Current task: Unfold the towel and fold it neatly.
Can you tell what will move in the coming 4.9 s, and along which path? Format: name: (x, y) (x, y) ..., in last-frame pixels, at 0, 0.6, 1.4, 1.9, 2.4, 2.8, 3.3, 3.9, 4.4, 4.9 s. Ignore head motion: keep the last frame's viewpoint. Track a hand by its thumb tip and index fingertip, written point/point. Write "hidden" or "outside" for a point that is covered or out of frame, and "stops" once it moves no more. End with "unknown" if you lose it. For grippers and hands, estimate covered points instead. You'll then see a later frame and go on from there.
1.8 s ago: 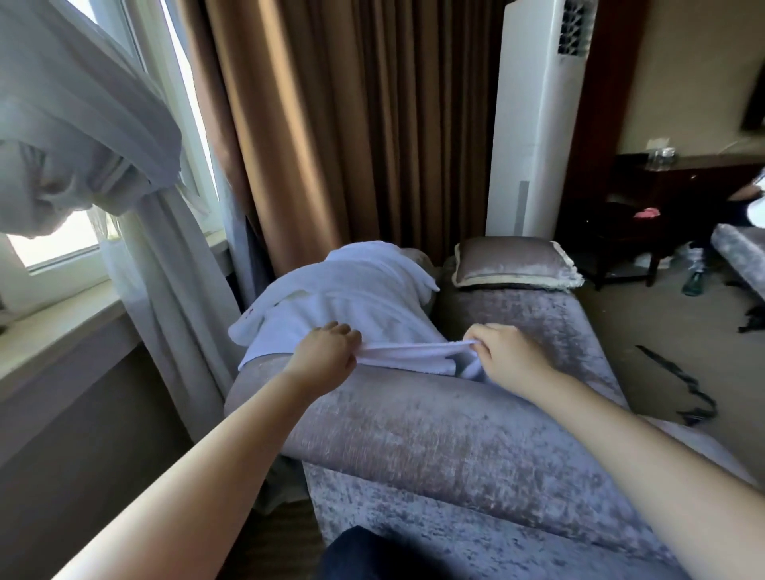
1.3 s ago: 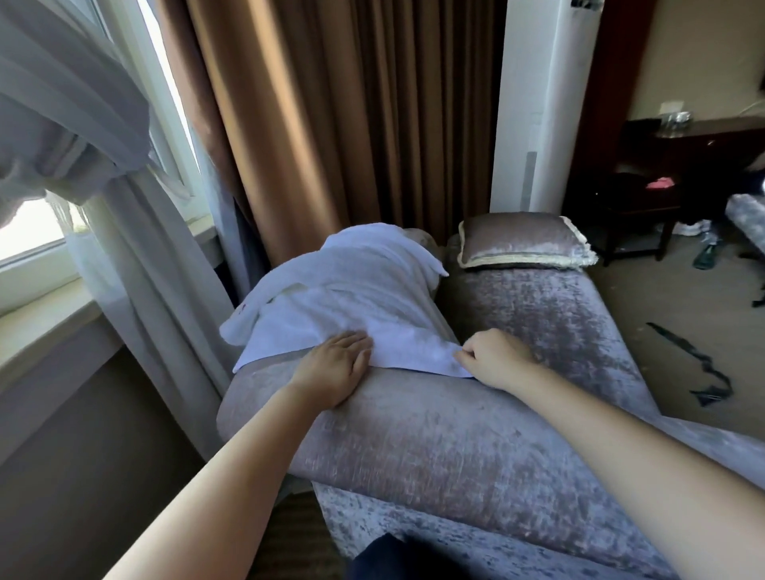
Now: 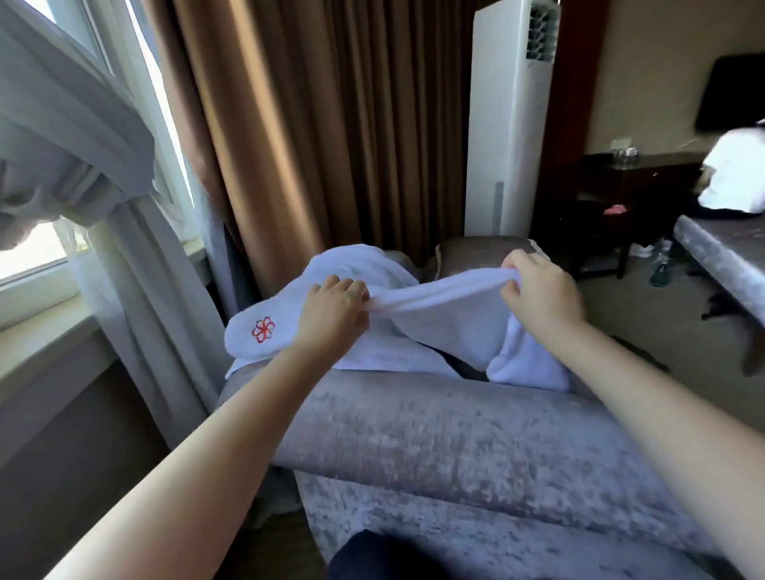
white towel with red flower emblem: (400, 321) (419, 401) (423, 400) (426, 399) (431, 411) (415, 415) (410, 424) (429, 406) (418, 380) (444, 283)
left hand: (348, 324)/(352, 309) (426, 442)/(422, 425) (396, 348)/(395, 356) (393, 361)/(389, 359) (433, 377)/(416, 382) (438, 450)/(433, 422) (447, 413)/(451, 399) (426, 360)/(410, 364) (310, 272)/(296, 281) (266, 174)/(258, 190)
right hand: (520, 282)/(512, 275) (590, 482)/(586, 468) (476, 344)/(463, 344) (473, 354)/(472, 360) (522, 389)/(515, 393) (526, 437)/(532, 441) (518, 416)/(499, 405) (539, 373)/(563, 365) (593, 339)/(622, 332) (650, 143)/(672, 170)

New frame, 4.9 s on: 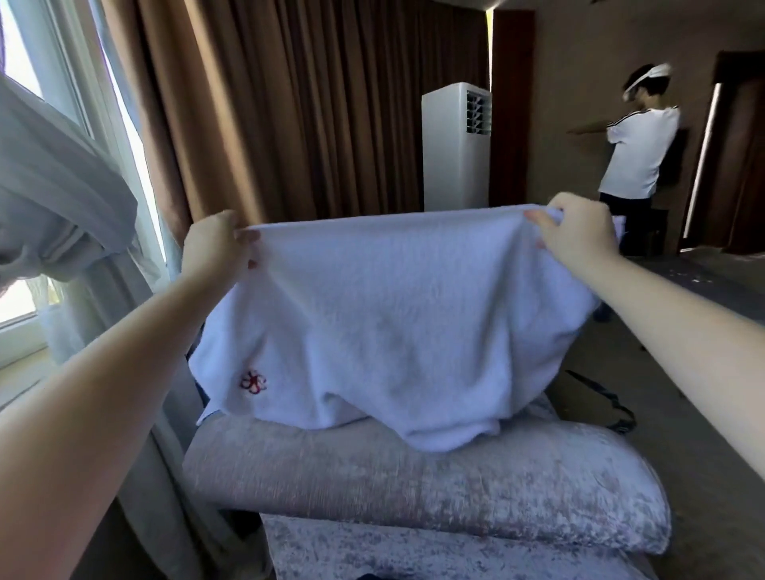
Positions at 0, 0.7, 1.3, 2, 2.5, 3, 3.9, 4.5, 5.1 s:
white towel with red flower emblem: (394, 317) (415, 240) (405, 405) (404, 451) (398, 433) (402, 443) (399, 450) (394, 449) (403, 445)
left hand: (244, 232)/(236, 245) (281, 151)/(273, 141) (274, 365)/(263, 358) (361, 546)/(370, 494) (430, 495)/(424, 473) (418, 520)/(424, 503) (460, 405)/(452, 401) (453, 407)/(446, 403) (463, 414)/(462, 407)
right hand: (534, 209)/(550, 228) (569, 163)/(570, 171) (587, 413)/(586, 427) (591, 558)/(580, 536) (615, 493)/(625, 491) (669, 509)/(674, 500) (613, 413)/(613, 429) (628, 398)/(630, 405) (604, 479)/(594, 474)

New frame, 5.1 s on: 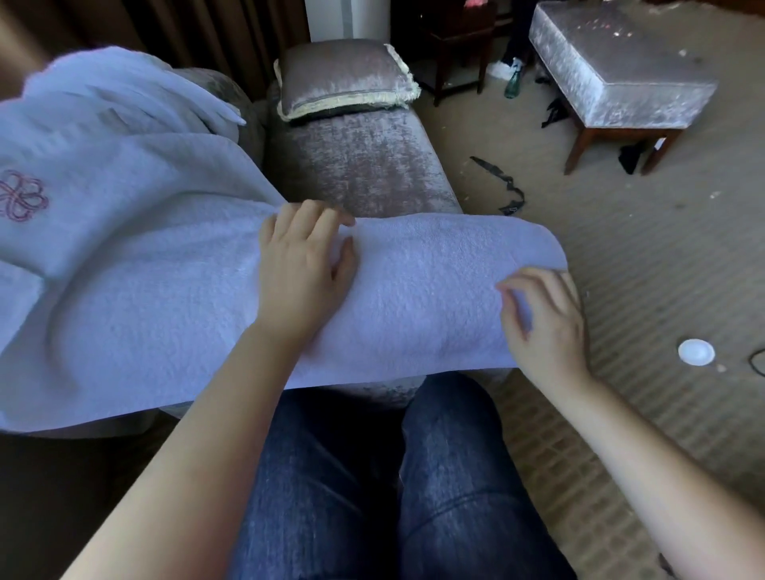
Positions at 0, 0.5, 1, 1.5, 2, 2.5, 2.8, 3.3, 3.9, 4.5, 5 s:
white towel with red flower emblem: (257, 293) (261, 298) (262, 293) (253, 292) (286, 240) (294, 238) (285, 241) (243, 242) (260, 241) (179, 223) (179, 254)
left hand: (342, 238)/(341, 226) (350, 370)/(362, 353) (316, 371)/(317, 347) (238, 375)/(242, 365) (254, 176)/(260, 171) (311, 185)/(298, 187) (311, 219)/(318, 205) (370, 244)/(362, 240) outside/(12, 258) outside outside
right hand: (513, 290)/(503, 285) (450, 382)/(471, 356) (577, 332)/(568, 317) (601, 319)/(595, 327) (602, 256)/(603, 276) (578, 245)/(586, 279) (570, 235)/(579, 228) (512, 240)/(519, 221) (191, 274)/(181, 271) (73, 136)/(106, 158) (79, 155)/(102, 163)

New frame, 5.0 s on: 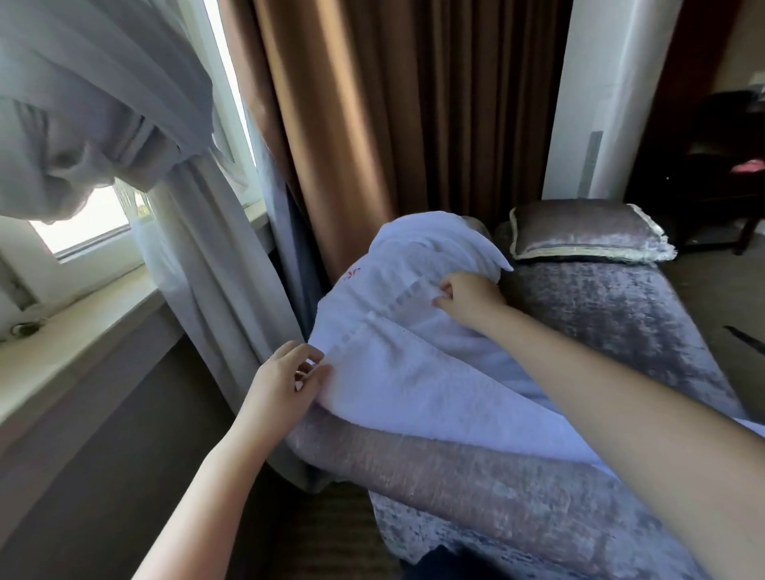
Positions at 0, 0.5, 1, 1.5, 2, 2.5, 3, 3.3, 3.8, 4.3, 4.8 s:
white towel with red flower emblem: (490, 395) (456, 363) (509, 414) (512, 408) (539, 428) (572, 431) (587, 433) (577, 430) (598, 432) (606, 457) (583, 446)
left hand: (326, 368)/(326, 365) (307, 305)/(304, 317) (319, 347)/(311, 358) (311, 323)/(309, 329) (482, 419)/(479, 411) (652, 418)/(625, 427) (662, 380)/(639, 389) (645, 379)/(624, 390) outside/(745, 488) outside (646, 421)/(634, 417)
right hand: (434, 297)/(443, 304) (405, 215)/(407, 219) (443, 308)/(445, 315) (433, 324)/(450, 335) (611, 446)/(604, 436) outside outside outside outside outside outside

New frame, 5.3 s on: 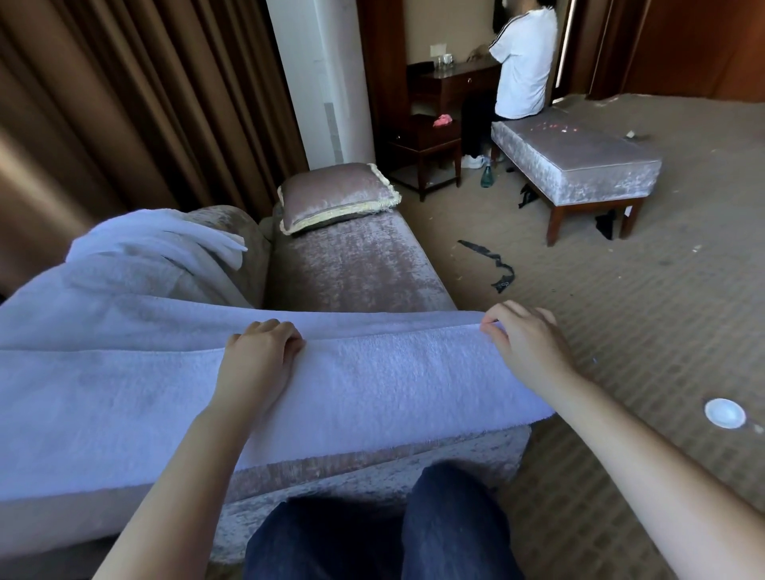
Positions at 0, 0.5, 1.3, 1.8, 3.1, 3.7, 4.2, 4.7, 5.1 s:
white towel with red flower emblem: (263, 389) (250, 394) (225, 410) (246, 389) (260, 368) (219, 419) (222, 412) (255, 398) (235, 403)
left hand: (287, 342)/(289, 346) (299, 458)/(268, 441) (159, 488)/(169, 458) (286, 319)/(291, 304) (290, 262)/(284, 275) (290, 393)/(281, 396) (323, 396)/(316, 398) (404, 390)/(393, 353) (339, 369)/(339, 354)
right hand: (489, 322)/(488, 329) (488, 430)/(488, 411) (565, 431)/(542, 407) (458, 297)/(446, 295) (469, 270)/(480, 268) (570, 376)/(555, 372) (569, 395)/(553, 396) (588, 388)/(562, 385) (392, 350)/(385, 338)

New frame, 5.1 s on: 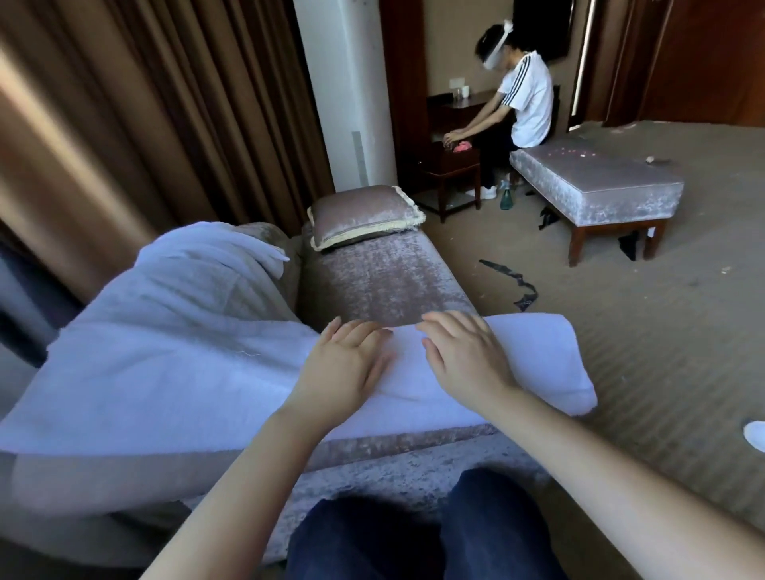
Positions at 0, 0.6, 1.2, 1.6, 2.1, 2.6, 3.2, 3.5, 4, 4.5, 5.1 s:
white towel with red flower emblem: (293, 380) (289, 383) (248, 380) (273, 385) (272, 389) (275, 391) (274, 389) (267, 390) (275, 387) (280, 389) (284, 392)
left hand: (386, 350)/(382, 342) (88, 382)/(90, 379) (8, 318)/(54, 347) (13, 417)/(4, 417) outside outside (69, 415)/(69, 406) outside/(25, 378) (1, 368)/outside outside (178, 389)/(169, 354)
right hand: (430, 337)/(422, 328) (217, 328)/(228, 332) (141, 381)/(108, 382) (207, 374)/(183, 370) (191, 425)/(175, 430) (151, 410)/(160, 393) (164, 376)/(167, 349) (165, 429)/(90, 438) (157, 413)/(153, 411) (189, 408)/(208, 378) (246, 380)/(277, 354)

